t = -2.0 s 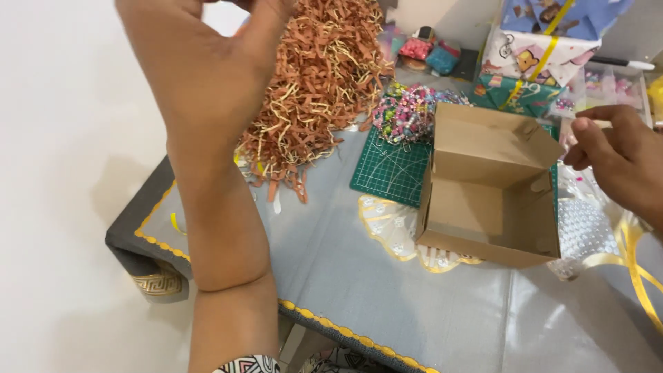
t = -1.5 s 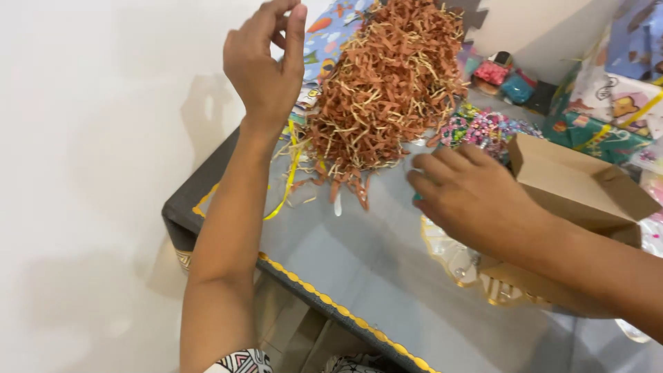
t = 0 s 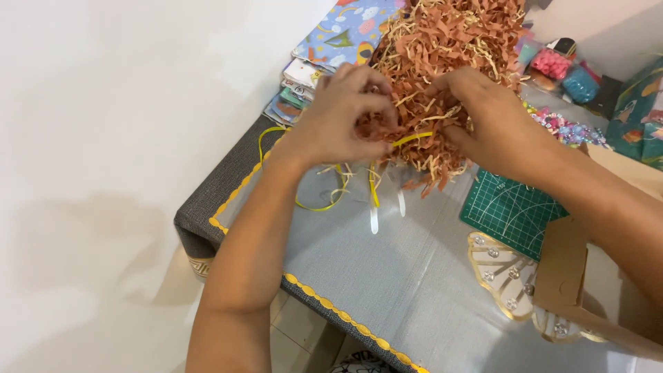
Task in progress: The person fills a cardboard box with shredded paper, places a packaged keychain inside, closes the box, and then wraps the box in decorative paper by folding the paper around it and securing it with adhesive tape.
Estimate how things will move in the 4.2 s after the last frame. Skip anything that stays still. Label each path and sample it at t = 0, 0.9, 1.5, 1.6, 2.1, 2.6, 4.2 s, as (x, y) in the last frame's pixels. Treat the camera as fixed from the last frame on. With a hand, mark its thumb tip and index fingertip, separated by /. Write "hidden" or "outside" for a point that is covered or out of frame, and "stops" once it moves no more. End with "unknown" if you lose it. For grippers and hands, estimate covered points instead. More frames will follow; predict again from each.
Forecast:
handful of shredded brown paper: (425, 109) (432, 79) (432, 70) (427, 75) (467, 65) (498, 35) (531, 110)
short yellow ribbon: (337, 171) (308, 170) (285, 158) stops
left hand: (385, 153)/(394, 131) (379, 196)/(388, 88) (399, 157)/(380, 43) (413, 160)/(391, 44) (393, 92)/(403, 67) (395, 71)/(410, 55) (377, 76)/(342, 95)
right hand: (451, 128)/(432, 96) (446, 119)/(426, 85) (456, 97)/(447, 72) (462, 92)/(432, 54) (511, 58)/(506, 49) (592, 32)/(610, 45) outside

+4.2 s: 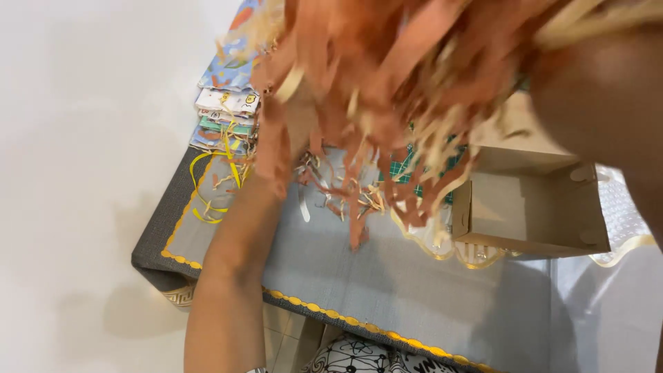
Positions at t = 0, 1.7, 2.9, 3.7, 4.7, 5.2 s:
handful of shredded brown paper: (404, 78) hidden (546, 197) (552, 194) (576, 165) (560, 167)
left hand: (291, 82)/(267, 107) (353, 127)/(364, 111) (363, 201)/(366, 202) (395, 263)/(406, 249) (523, 186)/(555, 131) (486, 179)/(506, 152)

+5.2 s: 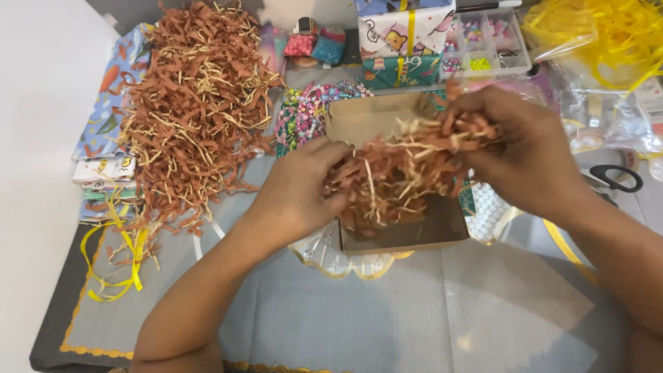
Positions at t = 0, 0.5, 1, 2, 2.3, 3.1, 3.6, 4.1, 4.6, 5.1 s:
handful of shredded brown paper: (404, 168) (397, 189) (417, 168) (387, 167) (393, 183) (400, 173) (400, 168) (390, 184) (396, 188) (393, 196)
left hand: (345, 194)/(356, 164) (369, 200)/(377, 158) (373, 248)/(385, 174) (361, 175)/(345, 126) (353, 180)/(360, 159) (381, 197)/(355, 146) (336, 159)/(342, 148) (375, 178)/(375, 155) (348, 210)/(374, 177) (388, 225)/(384, 208)
right hand: (458, 152)/(448, 122) (418, 213)/(406, 155) (421, 190)/(435, 128) (412, 209)/(414, 120) (426, 199)/(417, 157) (442, 184)/(421, 130) (458, 150)/(458, 131) (418, 202)/(412, 146) (437, 223)/(410, 146) (422, 209)/(415, 206)

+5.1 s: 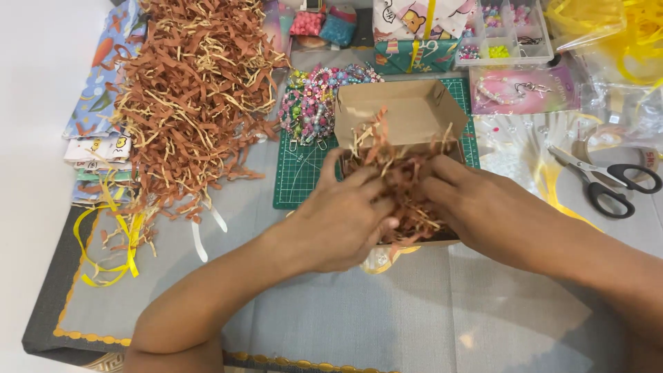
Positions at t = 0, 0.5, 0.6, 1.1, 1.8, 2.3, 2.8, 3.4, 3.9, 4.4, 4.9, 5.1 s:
handful of shredded brown paper: (402, 189) (403, 196) (404, 197) (404, 203) (391, 190) (393, 191) (401, 196) (407, 197) (402, 191) (393, 177) (389, 191) (400, 188)
left hand: (395, 219)/(391, 201) (373, 146)/(377, 103) (382, 161)/(392, 117) (389, 225)/(403, 195) (325, 200)/(320, 173) (307, 215)/(301, 216) (395, 195)/(402, 165) (401, 217)/(384, 205) (378, 169)/(389, 158) (329, 121)/(335, 112) (372, 187)/(389, 134) (376, 207)/(386, 159)
right hand: (432, 204)/(424, 200) (449, 166)/(431, 144) (448, 165)/(431, 147) (423, 197)/(423, 190) (431, 190)/(418, 164) (438, 170)/(437, 161) (424, 204)/(420, 179) (395, 151)/(390, 131) (418, 209)/(419, 156) (454, 172)/(470, 148) (412, 209)/(403, 165) (428, 180)/(433, 161)

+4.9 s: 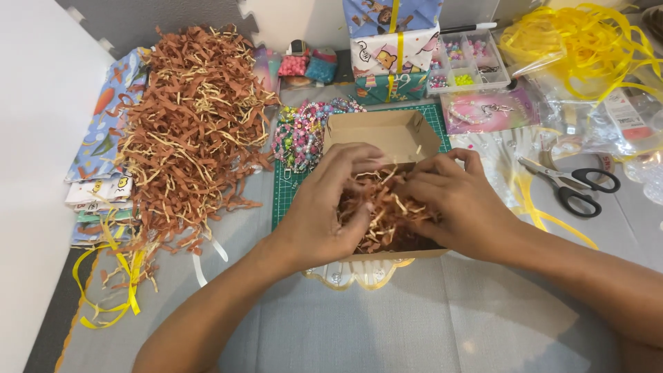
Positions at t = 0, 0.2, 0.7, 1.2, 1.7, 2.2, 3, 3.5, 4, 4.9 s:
handful of shredded brown paper: (383, 209) (394, 206) (390, 197) (400, 208) (393, 211) (397, 212) (394, 208) (389, 212) (390, 210) (391, 206)
left hand: (368, 206)/(379, 158) (373, 225)/(378, 180) (347, 193)/(361, 163) (369, 205)/(389, 197) (358, 195)/(354, 175) (380, 208)/(379, 181) (399, 264)/(402, 234) (349, 198)/(356, 190) (392, 261)/(381, 241) (377, 219)/(380, 177)
right hand: (406, 225)/(394, 185) (418, 196)/(421, 180) (426, 195)/(413, 175) (462, 189)/(464, 172) (455, 178)/(438, 171) (461, 171)/(422, 172) (455, 192)/(447, 175) (416, 217)/(393, 199) (400, 239)/(407, 226) (403, 235)/(395, 217)

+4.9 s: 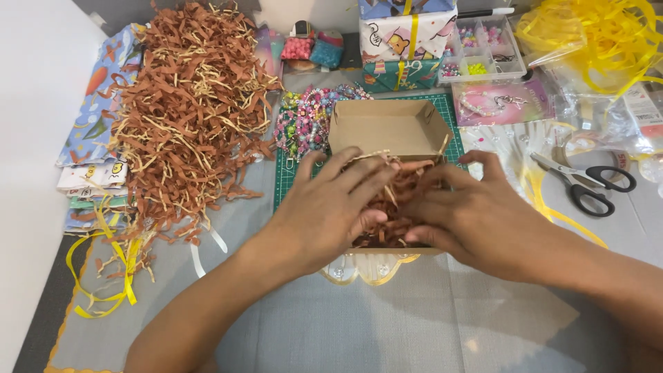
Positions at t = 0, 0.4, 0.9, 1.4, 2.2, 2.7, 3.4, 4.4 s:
brown cardboard box: (395, 184) (395, 184) (395, 184) (395, 184) (382, 205) (399, 206) (397, 196) (398, 190)
handful of shredded brown paper: (399, 202) (398, 206) (394, 206) (394, 206) (369, 222) (392, 228) (392, 223) (396, 211)
keychain in pink packaging: (501, 103) (501, 103) (501, 103) (501, 103) (501, 103) (501, 103) (500, 104) (490, 113)
left hand: (384, 216)/(388, 171) (368, 196)/(361, 178) (321, 178)/(321, 165) (336, 168)/(297, 181) (338, 234)/(322, 171) (338, 234)/(317, 172) (346, 252)/(320, 186) (367, 250)/(341, 190)
right hand: (411, 233)/(403, 214) (440, 177)/(425, 163) (444, 148)/(444, 152) (461, 170)/(467, 155) (445, 286)/(430, 202) (505, 152)/(505, 132) (502, 116)/(504, 111) (509, 113)/(513, 134)

